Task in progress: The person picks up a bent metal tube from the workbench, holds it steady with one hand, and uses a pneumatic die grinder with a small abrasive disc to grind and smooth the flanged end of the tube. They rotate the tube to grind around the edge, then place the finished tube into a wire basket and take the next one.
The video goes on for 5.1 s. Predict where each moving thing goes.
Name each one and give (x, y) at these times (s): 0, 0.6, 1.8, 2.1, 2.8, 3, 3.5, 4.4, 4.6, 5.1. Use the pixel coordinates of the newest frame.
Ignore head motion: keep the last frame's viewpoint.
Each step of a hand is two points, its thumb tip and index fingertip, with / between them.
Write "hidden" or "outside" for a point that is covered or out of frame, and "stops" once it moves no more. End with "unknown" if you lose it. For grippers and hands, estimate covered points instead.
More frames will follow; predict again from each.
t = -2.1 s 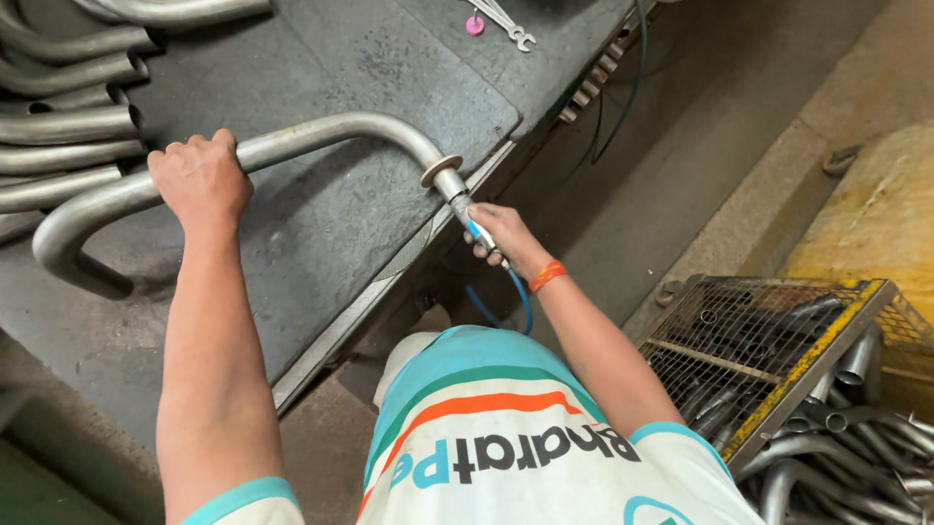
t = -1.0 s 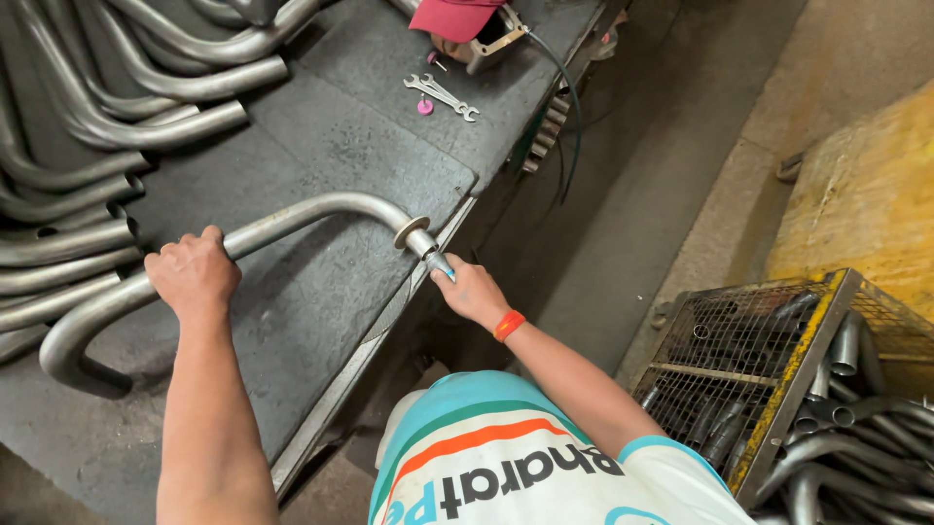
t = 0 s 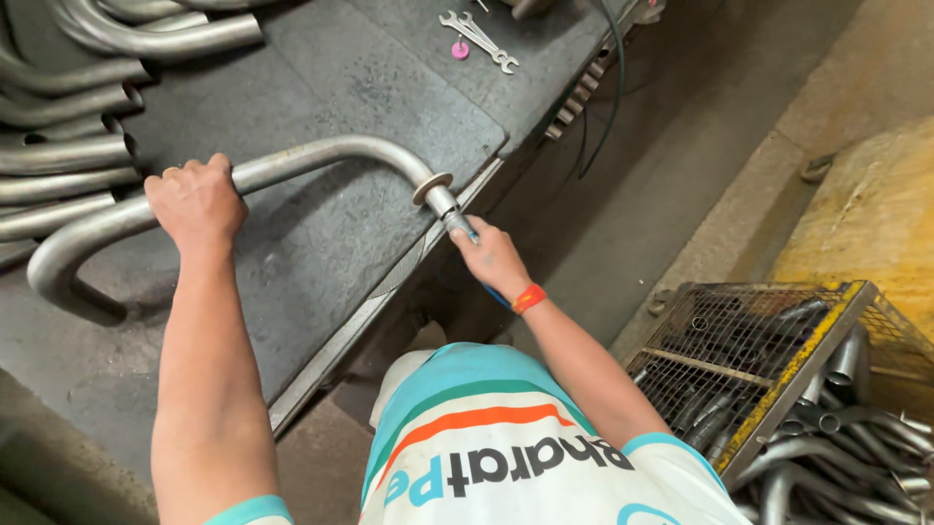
bent steel tube with flange: (245, 176) (247, 176) (247, 177) (247, 178) (249, 178) (249, 177) (249, 179) (251, 179) (247, 182) (87, 96)
pneumatic die grinder with pink disc: (461, 227) (461, 228) (462, 221) (459, 221) (461, 223) (465, 224) (466, 220) (468, 222) (498, 245) (545, 237)
left hand: (211, 185)/(216, 189) (215, 188)/(219, 190) (214, 189)/(220, 190) (215, 191)/(220, 192) (216, 187)/(219, 191) (218, 190)/(222, 192) (216, 191)/(221, 192) (217, 191)/(223, 191) (218, 191)/(220, 188) (102, 79)/(17, 30)
right hand: (454, 235)/(459, 223) (456, 227)/(463, 215) (455, 224)/(469, 201) (454, 231)/(469, 210) (455, 227)/(466, 216) (459, 225)/(459, 217) (460, 222)/(465, 207) (465, 223)/(461, 222) (492, 255)/(488, 244) (535, 247)/(537, 224)

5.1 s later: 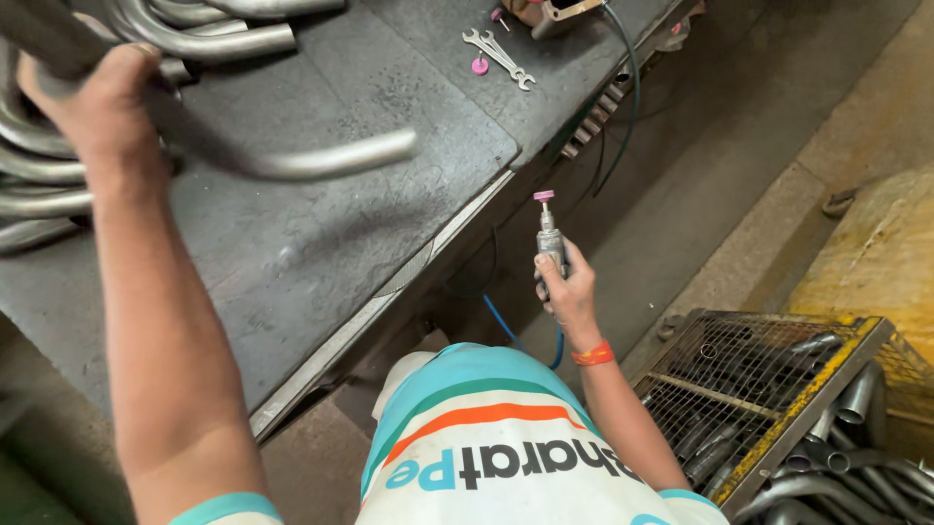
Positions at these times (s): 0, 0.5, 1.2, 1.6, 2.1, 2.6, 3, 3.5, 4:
bent steel tube with flange: (131, 88) (254, 202) (245, 201) (261, 193) stops
pneumatic die grinder with pink disc: (550, 248) (540, 214) (495, 214) (523, 270) (508, 290) (500, 286) stops
left hand: (146, 72)/(77, 26) (287, 171)/(284, 167) (250, 218)/(231, 161) (237, 202)/(240, 199) (241, 208)/(245, 201) stops
right hand: (539, 256)/(544, 235) (519, 223)/(541, 201) (475, 225)/(498, 209) (512, 278)/(528, 251) (499, 298)/(512, 263) (494, 295)/(506, 259) (491, 293)/(499, 262) stops

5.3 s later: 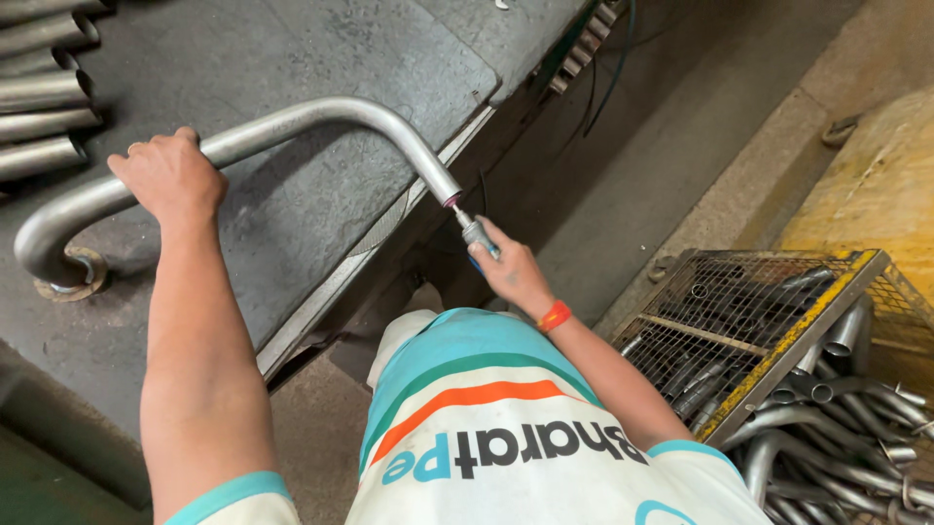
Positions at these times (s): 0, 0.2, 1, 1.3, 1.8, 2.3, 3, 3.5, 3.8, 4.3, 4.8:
right hand: (473, 246)/(480, 216) (472, 244)/(480, 212) (473, 246)/(479, 213) (476, 243)/(484, 210) (476, 243)/(485, 211) (477, 242)/(484, 210) (477, 249)/(483, 214) (468, 266)/(469, 223) (480, 243)/(488, 205) (467, 258)/(470, 221) (481, 241)/(487, 216)

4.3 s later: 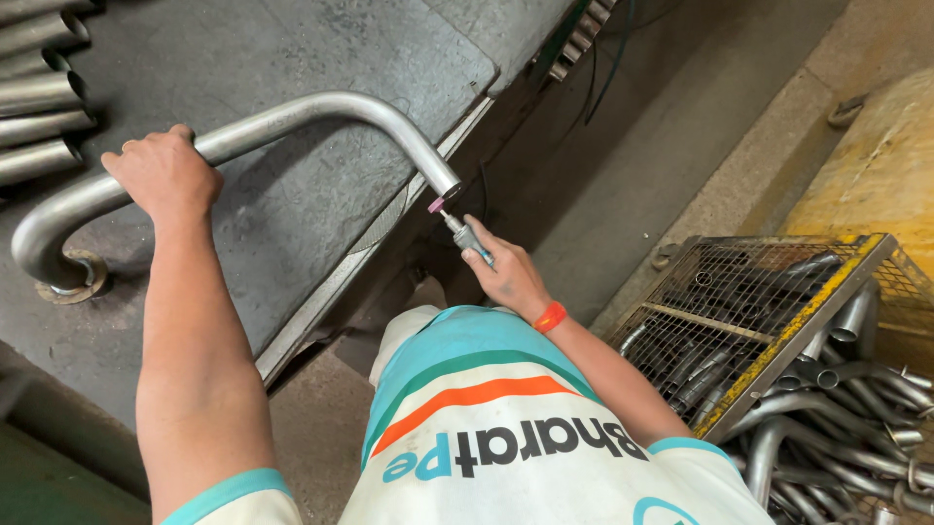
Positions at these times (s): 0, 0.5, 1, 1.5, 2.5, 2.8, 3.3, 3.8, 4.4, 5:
bent steel tube with flange: (206, 150) (208, 149) (208, 150) (209, 149) (208, 150) (207, 151) (212, 158) (218, 167) (239, 183) (407, 203)
pneumatic die grinder with pink disc: (471, 244) (485, 229) (493, 225) (482, 230) (473, 240) (483, 229) (531, 184) (375, 19) stops
left hand: (183, 166)/(187, 154) (183, 166)/(188, 154) (184, 164)/(189, 152) (183, 166)/(188, 155) (186, 168)/(188, 154) (182, 165)/(187, 155) (191, 166)/(191, 165) (209, 179)/(203, 177) (242, 203)/(228, 182) (355, 198)/(354, 183)
right hand: (468, 253)/(470, 216) (482, 235)/(488, 209) (488, 231)/(493, 199) (480, 238)/(485, 203) (471, 246)/(472, 218) (483, 237)/(487, 202) (520, 190)/(532, 169) (385, 84)/(420, 4) (416, 200)/(438, 170) (534, 298)/(544, 282)

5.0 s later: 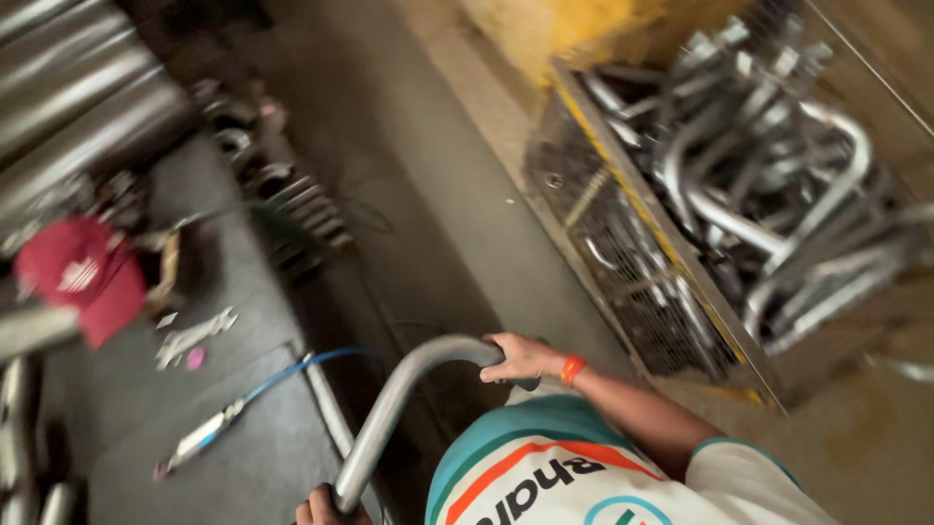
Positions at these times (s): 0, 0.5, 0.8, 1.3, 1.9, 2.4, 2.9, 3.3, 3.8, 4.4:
bent steel tube with flange: (362, 459) (503, 290) (612, 210) (775, 92) (739, 116) hidden hidden hidden hidden hidden
left hand: (348, 496)/(333, 494) (467, 312)/(477, 269) (588, 198)/(600, 164) (473, 370)/(457, 343) (469, 398)/(453, 396) (448, 424)/(427, 420) (351, 483)/(330, 484) outside outside outside
right hand: (485, 377)/(481, 355) (633, 365)/(626, 344) (673, 356)/(685, 342) (740, 171)/(773, 165) (625, 225)/(645, 206) (539, 326)/(531, 301) (390, 348)/(369, 324) (263, 407)/(220, 375) (264, 401)/(227, 375) (269, 405)/(232, 382)

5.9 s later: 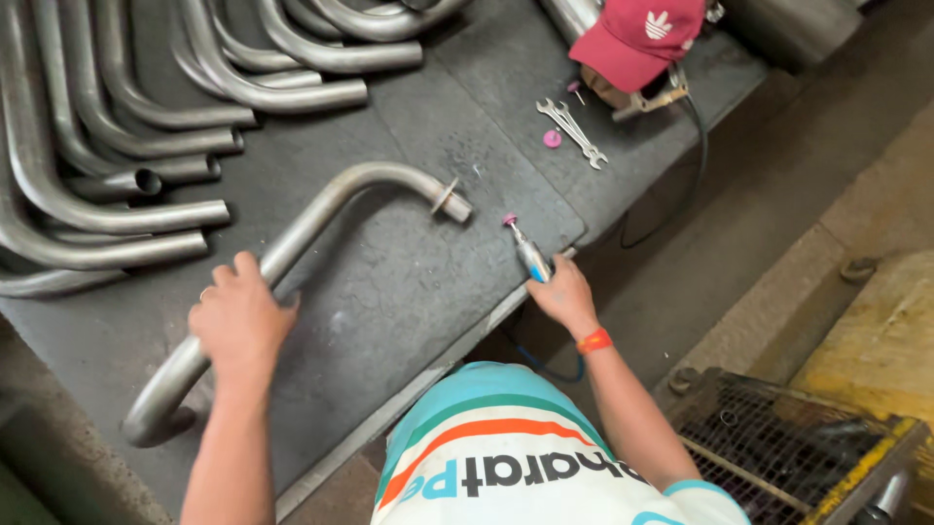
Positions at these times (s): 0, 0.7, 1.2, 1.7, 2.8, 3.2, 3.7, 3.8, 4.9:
pneumatic die grinder with pink disc: (533, 258) (605, 360) (567, 358) (560, 349) (572, 349) (571, 348) (555, 344) (553, 342) (547, 339)
bent steel tube with flange: (270, 271) (326, 265) (321, 250) stops
left hand: (291, 299)/(246, 285) (292, 282)/(286, 266) (287, 255)/(288, 252) stops
right hand: (531, 277)/(551, 253) (598, 355)/(588, 350) (550, 367)/(571, 324) (538, 357)/(564, 326) (554, 356)/(583, 322) (556, 354)/(572, 325) (544, 351)/(553, 312) (541, 350)/(549, 311) (537, 346)/(543, 309)

